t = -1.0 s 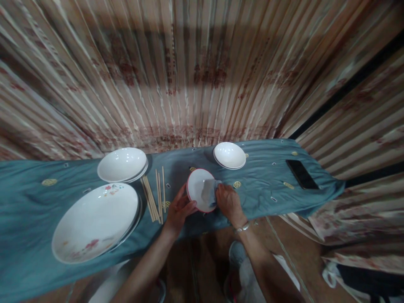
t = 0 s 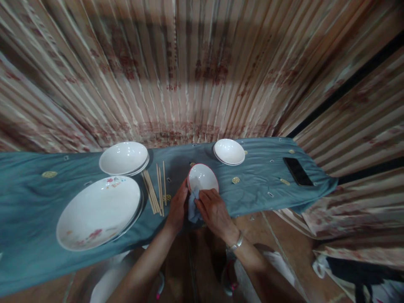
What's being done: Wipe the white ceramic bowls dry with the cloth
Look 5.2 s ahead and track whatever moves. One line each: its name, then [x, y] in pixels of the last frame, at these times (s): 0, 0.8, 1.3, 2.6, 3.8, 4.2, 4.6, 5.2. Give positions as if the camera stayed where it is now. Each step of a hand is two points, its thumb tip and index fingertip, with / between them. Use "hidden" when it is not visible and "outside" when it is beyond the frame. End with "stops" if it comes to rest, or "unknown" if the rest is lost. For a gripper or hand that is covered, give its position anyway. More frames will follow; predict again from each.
white bowl with red rim and pattern: [203, 181] [203, 177] [204, 180] [204, 181] [195, 182] [195, 179] [192, 179] [192, 184]
light blue cloth: [194, 207] [198, 182] [203, 193] [204, 188] [196, 197] [196, 193] [199, 186] [210, 171]
right hand: [196, 199]/[195, 201] [198, 183]/[197, 182] [204, 197]/[200, 192] [199, 195]/[201, 199] [198, 205]/[198, 205] [196, 199]/[195, 196] [197, 194]/[194, 187] [210, 185]/[206, 170]

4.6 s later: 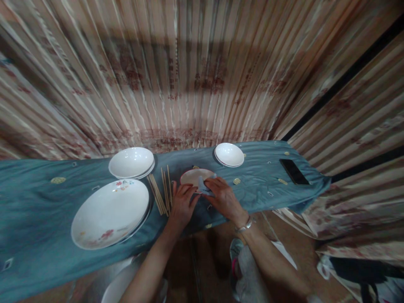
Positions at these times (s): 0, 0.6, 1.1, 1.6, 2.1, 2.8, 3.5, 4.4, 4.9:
white bowl with red rim and pattern: [196, 179] [198, 184] [196, 187] [192, 189] [194, 186] [198, 184] [195, 187] [192, 191] [193, 188]
light blue cloth: [204, 186] [214, 170] [191, 176] [197, 171] [208, 173] [213, 176] [205, 171] [197, 175] [208, 175]
left hand: [198, 194]/[200, 191] [192, 184]/[192, 186] [188, 188]/[188, 189] [188, 184]/[191, 185] [181, 198]/[184, 187] [188, 192]/[189, 187] [185, 183]/[186, 180] [185, 185]/[188, 183] unknown
right hand: [202, 193]/[199, 187] [214, 183]/[210, 170] [192, 188]/[189, 175] [200, 180]/[198, 166] [210, 172]/[204, 167] [215, 171]/[208, 170] [208, 173]/[203, 166] [200, 181]/[197, 168] [209, 175]/[204, 170]

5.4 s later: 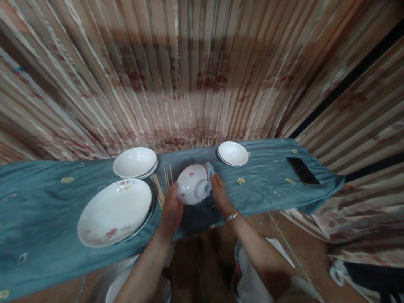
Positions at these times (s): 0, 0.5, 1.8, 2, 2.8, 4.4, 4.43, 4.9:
white bowl with red rim and pattern: [197, 185] [198, 182] [190, 182] [189, 183] [188, 180] [201, 187] [202, 186] [204, 183]
light blue cloth: [210, 176] [211, 167] [206, 175] [206, 179] [197, 193] [206, 169] [208, 168] [217, 173]
right hand: [211, 174]/[205, 171] [213, 168]/[207, 164] [209, 174]/[202, 171] [208, 179]/[203, 174] [198, 204]/[201, 185] [207, 180]/[205, 164] [209, 179]/[207, 163] [219, 171]/[211, 170]

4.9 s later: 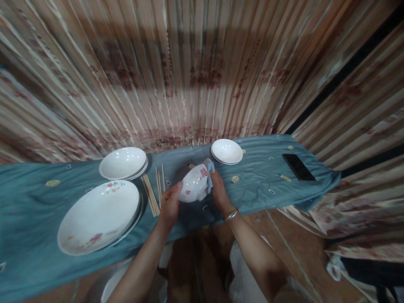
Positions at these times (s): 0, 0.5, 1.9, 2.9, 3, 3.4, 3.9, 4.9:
white bowl with red rim and pattern: [194, 183] [192, 183] [182, 181] [182, 183] [181, 183] [185, 184] [180, 189] [184, 186]
light blue cloth: [209, 173] hidden [202, 178] [201, 172] [200, 172] [199, 165] [183, 171] [199, 169]
left hand: [182, 183]/[188, 185] [179, 180]/[184, 180] [173, 181]/[170, 174] [171, 184]/[168, 178] [170, 184]/[168, 177] [181, 188]/[178, 182] [176, 184]/[176, 178] [174, 184]/[174, 182]

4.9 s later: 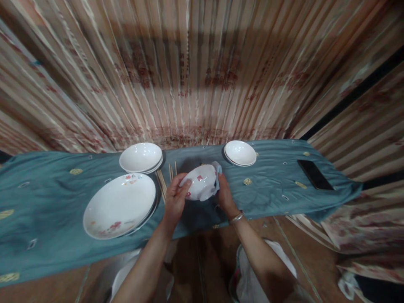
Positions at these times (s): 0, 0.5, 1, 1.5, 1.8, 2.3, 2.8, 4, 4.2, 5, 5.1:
white bowl with red rim and pattern: [199, 183] [206, 182] [204, 182] [199, 182] [196, 182] [200, 181] [197, 178] [196, 180] [195, 182] [200, 172] [201, 177]
light blue cloth: [214, 168] [220, 168] [219, 166] [207, 163] [202, 168] [210, 165] [212, 187] [213, 182] [211, 187] [206, 178] [210, 174]
left hand: [191, 181]/[190, 178] [195, 181]/[200, 183] [194, 181]/[192, 172] [195, 182]/[193, 177] [194, 182]/[192, 177] [195, 181]/[193, 177] [189, 176]/[186, 172] [185, 176]/[187, 173] [183, 176]/[184, 173] [197, 180]/[196, 177] [199, 180]/[198, 177]

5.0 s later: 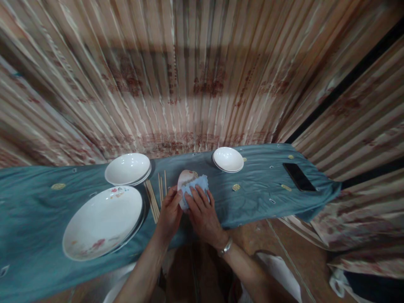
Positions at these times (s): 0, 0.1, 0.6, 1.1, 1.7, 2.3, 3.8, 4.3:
white bowl with red rim and pattern: [187, 183] [188, 187] [189, 191] [187, 191] [184, 190] [186, 183] [189, 191] [189, 190]
light blue cloth: [194, 188] [197, 184] [200, 183] [203, 191] [198, 204] [190, 195] [204, 180] [202, 179]
right hand: [191, 210]/[183, 195] [192, 204]/[187, 188] [200, 190]/[201, 175] [205, 191]/[202, 180] [200, 209]/[198, 195] [191, 214]/[182, 200] [212, 191]/[206, 181] [207, 196]/[200, 183]

